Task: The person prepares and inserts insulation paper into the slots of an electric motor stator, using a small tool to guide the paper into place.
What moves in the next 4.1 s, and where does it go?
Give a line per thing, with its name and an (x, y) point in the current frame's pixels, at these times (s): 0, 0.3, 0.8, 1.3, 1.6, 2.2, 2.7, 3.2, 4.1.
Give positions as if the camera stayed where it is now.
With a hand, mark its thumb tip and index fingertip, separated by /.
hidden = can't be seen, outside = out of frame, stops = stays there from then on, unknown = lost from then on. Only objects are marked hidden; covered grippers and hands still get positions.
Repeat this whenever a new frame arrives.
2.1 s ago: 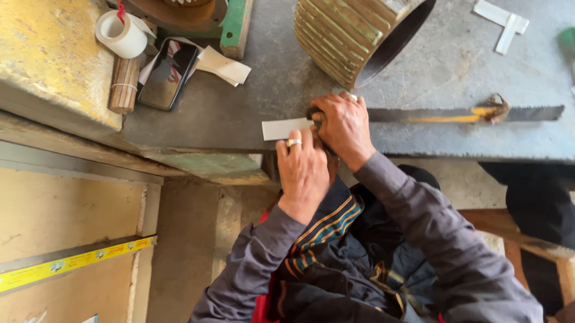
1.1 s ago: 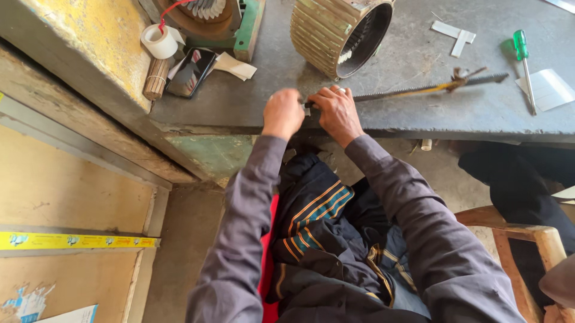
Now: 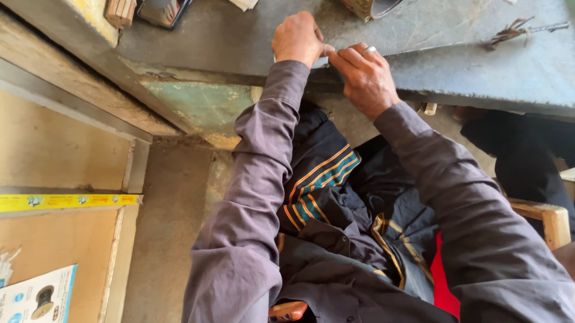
white insulation paper strip: (319, 62) (319, 62) (320, 60) (323, 62) (323, 59) (322, 64) (292, 56) (292, 53) (296, 56)
hacksaw blade knife with taped handle: (447, 46) (447, 44) (443, 36) (441, 36) (438, 35) (434, 37) (436, 37) (437, 46) (439, 52)
left hand: (330, 48)/(319, 40) (331, 50)/(317, 39) (331, 45)/(316, 35) (317, 30)/(309, 27) (323, 40)/(308, 27) (313, 32)/(306, 27) (319, 77)/(319, 57) (330, 97)/(322, 63) (327, 101)/(319, 66)
right hand: (347, 73)/(328, 49) (348, 74)/(332, 58) (352, 69)/(339, 57) (341, 57)/(328, 48) (341, 62)/(324, 49) (335, 53)/(328, 48) (333, 52)/(327, 43) stops

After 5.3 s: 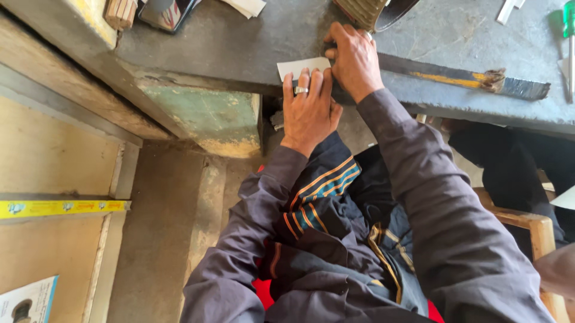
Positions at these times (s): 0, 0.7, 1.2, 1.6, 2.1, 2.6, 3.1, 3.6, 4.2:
white insulation paper strip: (303, 66) (363, 82) (453, 127) (458, 114) (453, 106) (455, 102) (453, 77) (426, 28) (436, 2)
hacksaw blade knife with taped handle: (438, 74) (452, 92) stops
left hand: (337, 103)/(326, 70) (358, 90)/(353, 82) (451, 116)/(442, 114) (464, 121)/(460, 102) (453, 113)/(448, 100) (442, 103)/(440, 89) (426, 90)/(423, 72) (357, 14)/(353, 3) (349, 22)/(346, 12)
right hand: (328, 56)/(329, 43) (405, 75)/(405, 60) (472, 118)/(450, 117) (462, 126)/(462, 117) (456, 116)/(468, 98) (452, 111)/(459, 88) (450, 85)/(463, 70) (421, 29)/(425, 19) (433, 7)/outside

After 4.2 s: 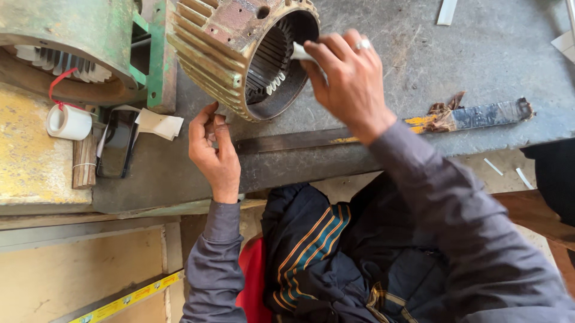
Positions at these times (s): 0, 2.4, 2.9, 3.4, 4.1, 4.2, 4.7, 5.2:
white insulation paper strip: (303, 53) hidden outside outside (392, 30) (341, 79) (292, 92) (295, 96)
ribbed motor stator with red label: (246, 49) outside outside outside (272, 35) (273, 37) (269, 47) (268, 50)
left hand: (218, 118)/(215, 107) (289, 11)/outside outside outside (298, 41)/outside (298, 40)/outside (219, 109)/(206, 79) (232, 109)/(217, 89)

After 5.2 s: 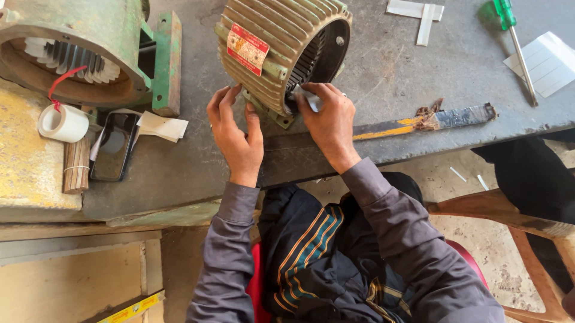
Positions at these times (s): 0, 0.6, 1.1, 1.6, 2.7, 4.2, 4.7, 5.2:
ribbed motor stator with red label: (284, 54) (283, 53) (283, 53) (283, 52) (284, 53) (289, 41) stops
right hand: (298, 95)/(304, 86) (300, 87)/(304, 82) (298, 85)/(302, 82) (297, 88)/(299, 82) (297, 98)/(306, 71) (312, 110)/(328, 82) (313, 89)/(309, 86) (306, 97)/(319, 82)

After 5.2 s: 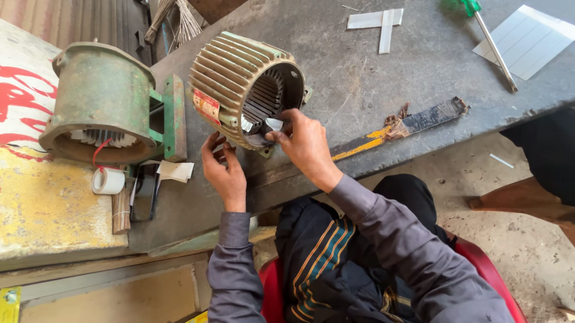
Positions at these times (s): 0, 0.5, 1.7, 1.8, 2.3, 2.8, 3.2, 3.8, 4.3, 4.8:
ribbed motor stator with red label: (248, 92) (248, 88) (246, 93) (246, 92) (248, 93) (246, 92) (245, 96) (251, 85) (243, 86) (298, 78)
left hand: (226, 143)/(216, 132) (210, 137)/(207, 128) (186, 112)/(201, 92) (186, 112)/(201, 93) (188, 112)/(203, 96) (189, 113)/(198, 94) (188, 115)/(195, 96) (190, 106)/(214, 92) (199, 105)/(223, 115) (272, 158)/(274, 144)
right hand: (270, 133)/(281, 117) (276, 123)/(280, 107) (273, 124)/(279, 115) (272, 123)/(279, 115) (269, 118)/(278, 114) (267, 120)/(279, 114) (267, 120)/(276, 115) (219, 154)/(236, 126) (241, 140)/(251, 131) (341, 84)/(338, 72)

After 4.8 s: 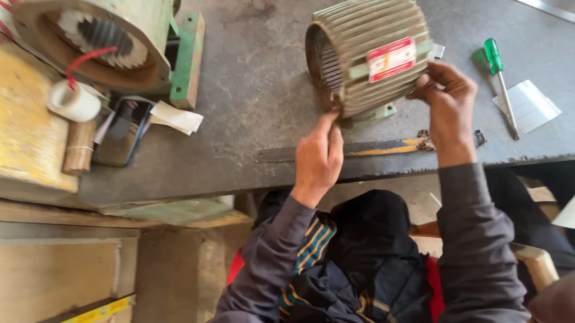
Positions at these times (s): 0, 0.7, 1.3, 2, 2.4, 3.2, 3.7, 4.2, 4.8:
ribbed motor stator with red label: (370, 56) (390, 70) (387, 66) (388, 65) (376, 62) (355, 87) stops
left hand: (332, 124)/(333, 112) (341, 98)/(338, 96) (339, 107)/(342, 95) (350, 126)/(346, 94) (340, 103)/(339, 94) (341, 90)/(336, 89) (340, 89)/(336, 89) (341, 87)/(336, 85) (342, 87)/(339, 83)
right hand: (418, 75)/(417, 63) (444, 75)/(439, 77) (446, 70)/(442, 75) (447, 70)/(444, 72) (423, 85)/(431, 82) (350, 66)/(351, 62) (351, 68)/(352, 62) (345, 72)/(348, 64) (357, 74)/(361, 61)

